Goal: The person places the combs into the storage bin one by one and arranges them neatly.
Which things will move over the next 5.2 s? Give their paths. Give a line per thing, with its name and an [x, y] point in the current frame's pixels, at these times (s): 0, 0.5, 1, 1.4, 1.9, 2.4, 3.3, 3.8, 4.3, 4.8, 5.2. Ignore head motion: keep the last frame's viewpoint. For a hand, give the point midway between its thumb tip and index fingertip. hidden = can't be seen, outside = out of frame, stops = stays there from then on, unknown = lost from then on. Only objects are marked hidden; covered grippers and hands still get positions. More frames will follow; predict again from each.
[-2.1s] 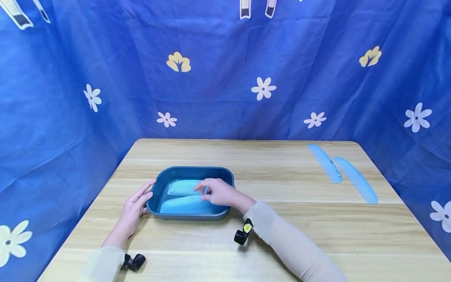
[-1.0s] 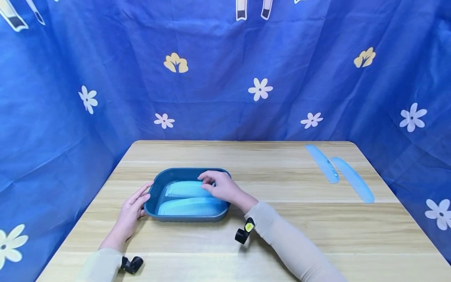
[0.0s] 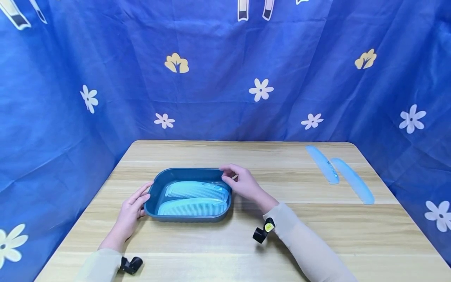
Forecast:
right hand: [209, 174] [219, 171] [232, 170] [242, 171] [254, 171] [268, 170] [292, 165] [304, 161] [312, 157] stops

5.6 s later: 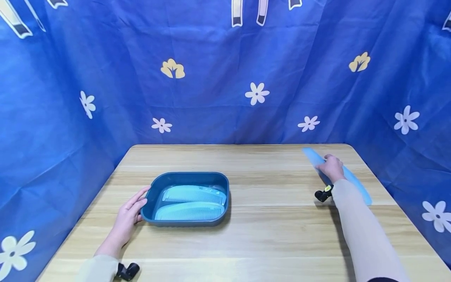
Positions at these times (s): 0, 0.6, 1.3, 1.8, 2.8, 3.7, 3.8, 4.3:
light blue plastic comb: [319, 164] [317, 165] [317, 167] [315, 166] [303, 167] [294, 168] [292, 169] [287, 170]
right hand: [310, 162] [309, 165] [309, 160] [309, 158] [296, 157] [286, 158] [284, 159] [278, 161]

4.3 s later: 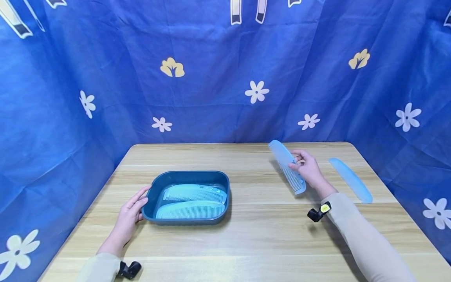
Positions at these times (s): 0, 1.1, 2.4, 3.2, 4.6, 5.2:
light blue plastic comb: [288, 167] [274, 169] [229, 165] [205, 168] [194, 191] [194, 193]
right hand: [279, 159] [264, 162] [220, 158] [197, 161] [184, 182] [186, 175]

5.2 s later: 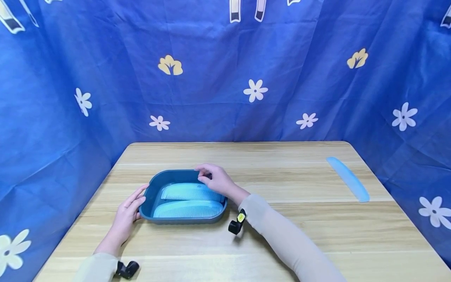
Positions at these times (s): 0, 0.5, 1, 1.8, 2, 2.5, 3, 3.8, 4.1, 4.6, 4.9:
right hand: [184, 174] [194, 168] [205, 165] [220, 163] [225, 163] [237, 162] [249, 162] [273, 163] [284, 164] [298, 166] [305, 167]

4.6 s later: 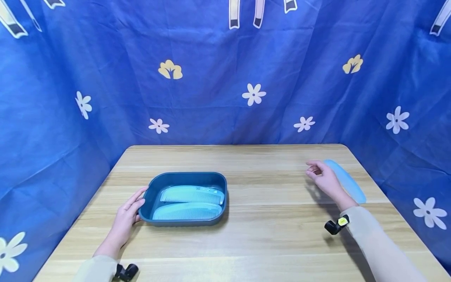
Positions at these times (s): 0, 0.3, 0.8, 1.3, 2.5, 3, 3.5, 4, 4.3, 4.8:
light blue plastic comb: [347, 180] [347, 180] [347, 180] [347, 180] [343, 179] [342, 178] [344, 182] [342, 183] [341, 183] [335, 183]
right hand: [296, 168] [303, 169] [317, 171] [330, 168] [334, 174] [333, 174] [332, 175] [332, 174] [331, 173] [325, 173]

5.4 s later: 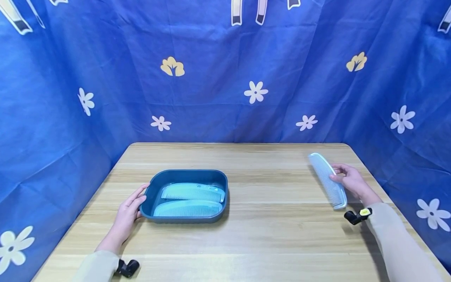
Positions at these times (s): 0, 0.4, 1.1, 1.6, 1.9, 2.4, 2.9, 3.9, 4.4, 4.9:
light blue plastic comb: [329, 181] [325, 180] [314, 182] [308, 184] [305, 184] [298, 182] [287, 181] [257, 181] [236, 182] [221, 176]
right hand: [320, 171] [316, 170] [303, 173] [297, 175] [294, 175] [288, 173] [278, 171] [247, 172] [226, 171] [210, 165]

